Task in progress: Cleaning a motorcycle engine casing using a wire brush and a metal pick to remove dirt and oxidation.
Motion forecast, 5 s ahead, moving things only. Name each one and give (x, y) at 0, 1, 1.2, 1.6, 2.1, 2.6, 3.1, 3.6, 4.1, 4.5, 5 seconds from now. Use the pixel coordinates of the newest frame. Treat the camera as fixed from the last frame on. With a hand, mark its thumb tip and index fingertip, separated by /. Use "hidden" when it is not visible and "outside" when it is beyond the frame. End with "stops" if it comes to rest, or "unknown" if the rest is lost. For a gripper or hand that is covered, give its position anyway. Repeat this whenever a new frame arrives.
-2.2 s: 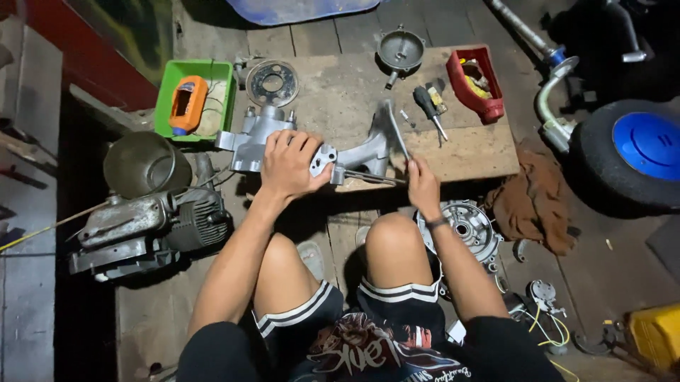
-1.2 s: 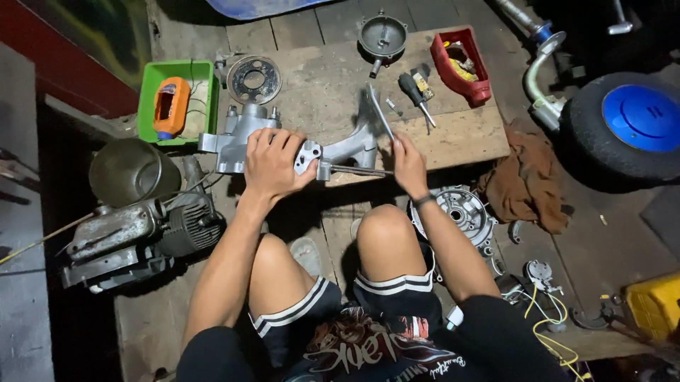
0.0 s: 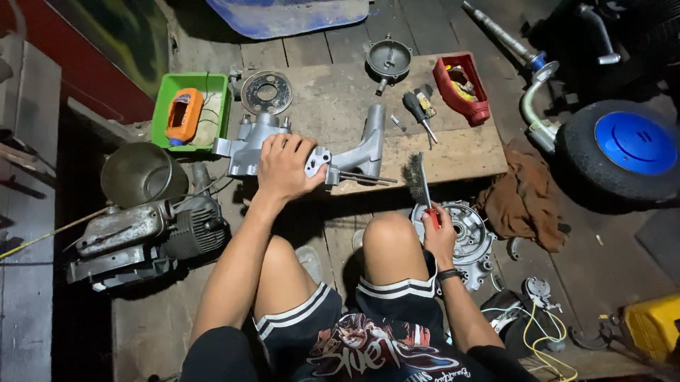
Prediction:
red-handled wire brush: (424, 189) (419, 196) (418, 195) (418, 197) (421, 195) (442, 130) (378, 110) (369, 117) (370, 117) (374, 114) (411, 104)
right hand: (424, 213)/(432, 201) (415, 222)/(422, 221) (414, 220)/(421, 224) (414, 221)/(420, 225) (417, 220)/(425, 220) (429, 165)/(436, 175) (370, 153)/(368, 149) (364, 160)/(365, 154) (370, 159)/(368, 153) (373, 159)/(371, 153) (396, 143)/(395, 150)

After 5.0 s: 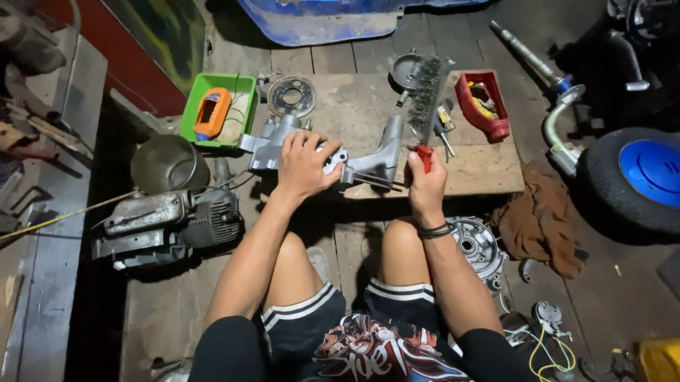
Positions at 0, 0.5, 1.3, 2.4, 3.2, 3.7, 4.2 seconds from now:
red-handled wire brush: (430, 115) (426, 113) (434, 112) (445, 112) (445, 113) (458, 113) (455, 113)
left hand: (343, 162)/(339, 144) (347, 175)/(337, 150) (351, 174)/(343, 132) (383, 154)/(402, 145) (378, 148)/(404, 142) (373, 136)/(396, 131) (376, 137)/(401, 128)
right hand: (413, 151)/(413, 158) (410, 152)/(409, 155) (415, 152)/(413, 150) (424, 152)/(422, 151) (424, 153)/(422, 150) (435, 153)/(433, 149) (432, 151)/(431, 147)

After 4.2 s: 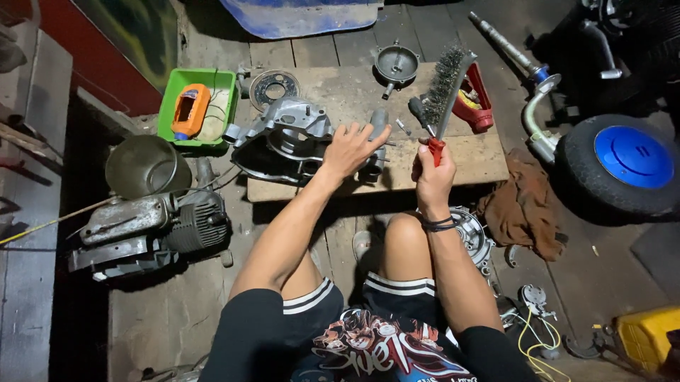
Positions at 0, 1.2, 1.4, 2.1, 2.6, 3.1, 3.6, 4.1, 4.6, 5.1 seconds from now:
silver engine casing: (309, 141) (303, 131) (316, 132) (335, 140) (310, 137) (282, 146) (273, 153) (299, 154) (311, 133) (311, 124)
red-handled wire brush: (446, 106) (473, 117) (473, 120) (466, 105) (439, 95) (411, 91) (412, 85) (465, 101) (470, 91) (456, 83)
left hand: (367, 132)/(392, 122) (319, 105)/(313, 89) (321, 91)/(298, 64) (330, 113)/(307, 86) (268, 115)/(236, 82) (216, 130)/(181, 96) (193, 119)/(171, 91) (216, 112)/(208, 89) (229, 68)/(246, 64) (236, 72)/(237, 81)
right hand: (424, 146)/(422, 142) (444, 155)/(440, 147) (441, 158)/(440, 151) (423, 135)/(429, 135) (398, 137)/(394, 132) (347, 143)/(361, 136) (362, 115)/(361, 127) (406, 123)/(406, 110) (407, 108)/(415, 100) (403, 98)/(402, 117)

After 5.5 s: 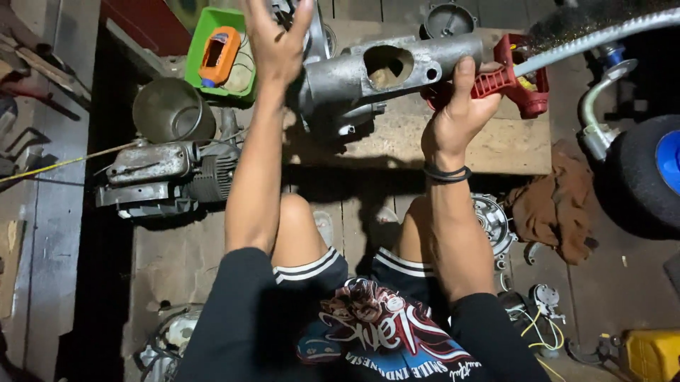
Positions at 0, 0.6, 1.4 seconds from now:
red-handled wire brush: (552, 51) (548, 51) (585, 57)
left hand: (298, 5)/outside (380, 111)/(335, 57) (399, 115)/(357, 43)
right hand: (470, 64)/(471, 65) (466, 71)/(471, 69) (596, 120)/(620, 98)

